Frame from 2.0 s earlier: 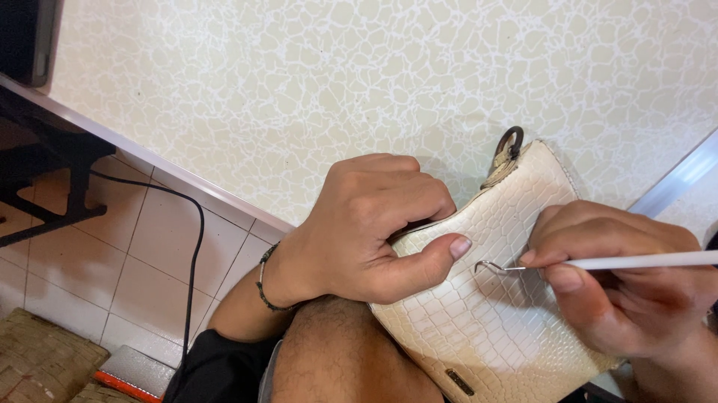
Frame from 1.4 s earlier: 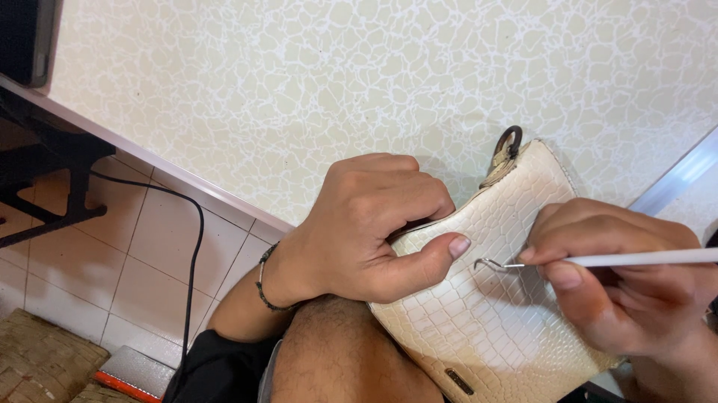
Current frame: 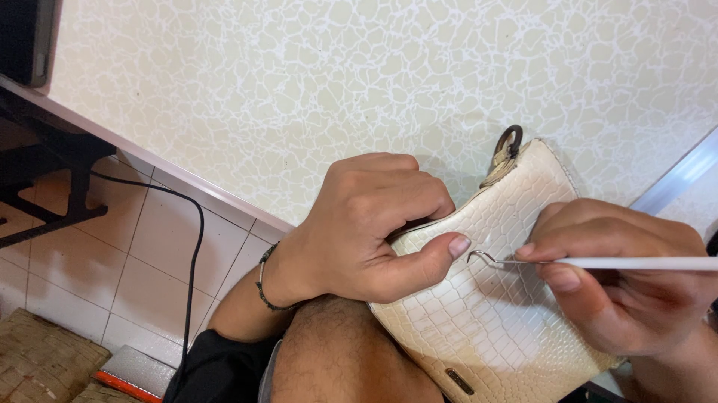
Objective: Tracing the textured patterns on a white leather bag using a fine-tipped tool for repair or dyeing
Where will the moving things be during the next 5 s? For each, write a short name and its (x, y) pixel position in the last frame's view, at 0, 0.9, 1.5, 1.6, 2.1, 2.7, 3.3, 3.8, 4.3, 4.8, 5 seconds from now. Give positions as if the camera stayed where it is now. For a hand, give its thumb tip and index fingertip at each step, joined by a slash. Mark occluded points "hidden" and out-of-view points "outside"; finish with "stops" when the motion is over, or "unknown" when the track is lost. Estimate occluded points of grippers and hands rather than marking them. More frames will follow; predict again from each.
white-handled metal hook tool: (598, 263) (595, 295) (597, 294) (597, 294) (598, 295) (599, 295) (598, 293) (605, 300) (598, 294) (606, 304) (596, 295)
right hand: (557, 265)/(533, 246) (518, 290)/(518, 272) (532, 274)/(518, 277) (531, 276)/(514, 271) (531, 280)/(513, 270) (530, 276)/(511, 273) (531, 276)/(513, 271) (533, 283)/(516, 282) (527, 280)/(511, 273) (532, 285)/(517, 286) (526, 279)/(509, 267)

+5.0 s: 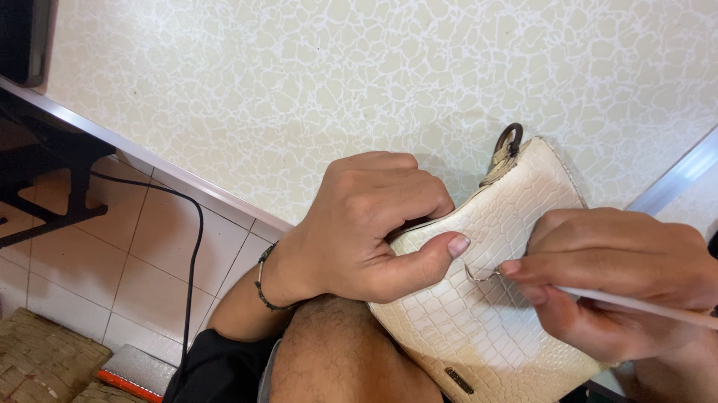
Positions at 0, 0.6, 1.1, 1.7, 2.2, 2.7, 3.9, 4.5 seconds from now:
white-handled metal hook tool: (595, 294) (603, 300) (596, 293) (601, 298) (600, 294) (615, 287) (601, 246) (607, 265)
right hand: (524, 279)/(507, 267) (528, 285)/(515, 285) (526, 279)/(507, 268) (529, 281)/(513, 279) (527, 280)/(510, 274) (561, 280)/(546, 275) (573, 270)/(658, 145) (547, 297)/(543, 262)

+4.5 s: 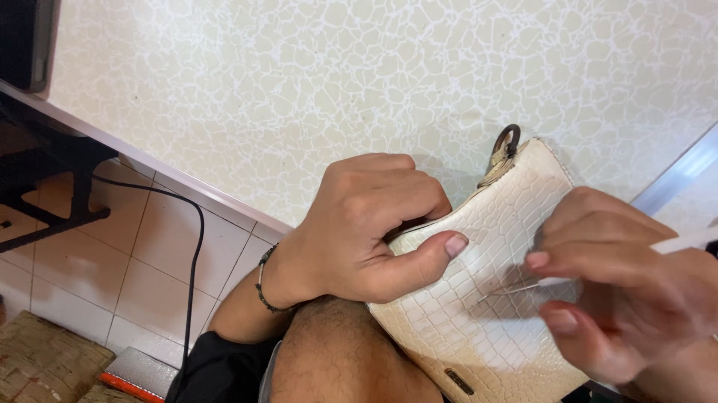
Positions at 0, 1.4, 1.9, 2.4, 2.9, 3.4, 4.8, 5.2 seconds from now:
white-handled metal hook tool: (606, 264) (592, 246) (594, 243) (594, 241) (593, 245) (594, 245) (598, 244) (568, 298)
right hand: (547, 296)/(542, 261) (513, 268)/(550, 264) (517, 268)/(552, 258) (517, 267)/(553, 256) (518, 269)/(551, 257) (516, 267)/(551, 256) (529, 269)/(561, 253) (507, 307)/(495, 290)

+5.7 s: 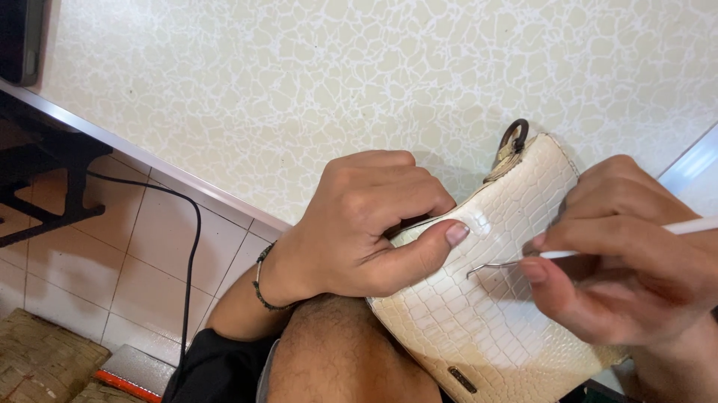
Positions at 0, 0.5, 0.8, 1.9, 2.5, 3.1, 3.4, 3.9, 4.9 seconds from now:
white-handled metal hook tool: (578, 250) (586, 245) (585, 247) (595, 267) (527, 324) (605, 287) (601, 273) (602, 290) (640, 232)
right hand: (524, 257)/(542, 241) (526, 255)/(549, 239) (529, 257)/(551, 238) (529, 273)/(545, 258) (535, 307)/(537, 337) (529, 289)/(545, 275) (516, 276)/(541, 262) (513, 290)/(538, 279) (695, 240)/(610, 298)

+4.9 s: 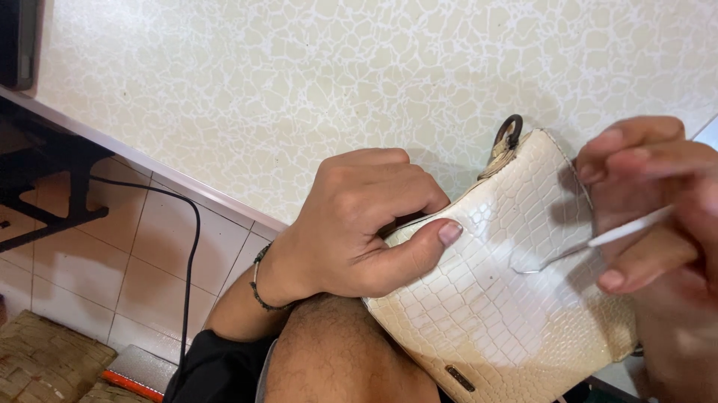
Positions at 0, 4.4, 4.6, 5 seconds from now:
white-handled metal hook tool: (634, 226) hidden outside (658, 231)
white crocodile-pattern leather bag: (503, 273) (531, 285) (531, 285) (520, 277)
left hand: (454, 220)/(434, 229) (460, 226)/(455, 227) (463, 229)/(456, 227) (456, 224)/(450, 229)

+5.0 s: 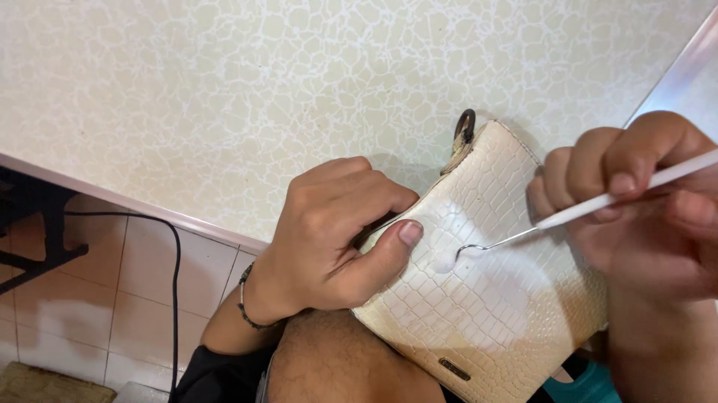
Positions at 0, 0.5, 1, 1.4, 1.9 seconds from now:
white-handled metal hook tool: (595, 204) (571, 278) (549, 253) (553, 287) (560, 264)
left hand: (412, 221)/(411, 225) (408, 216)/(408, 227) (410, 217)/(406, 228) (400, 216)/(409, 211) (254, 346)/(260, 287)
right hand: (673, 206)/(623, 198) (607, 275)/(606, 282) (636, 301)/(581, 255) (660, 317)/(582, 295) (673, 291)/(585, 262)

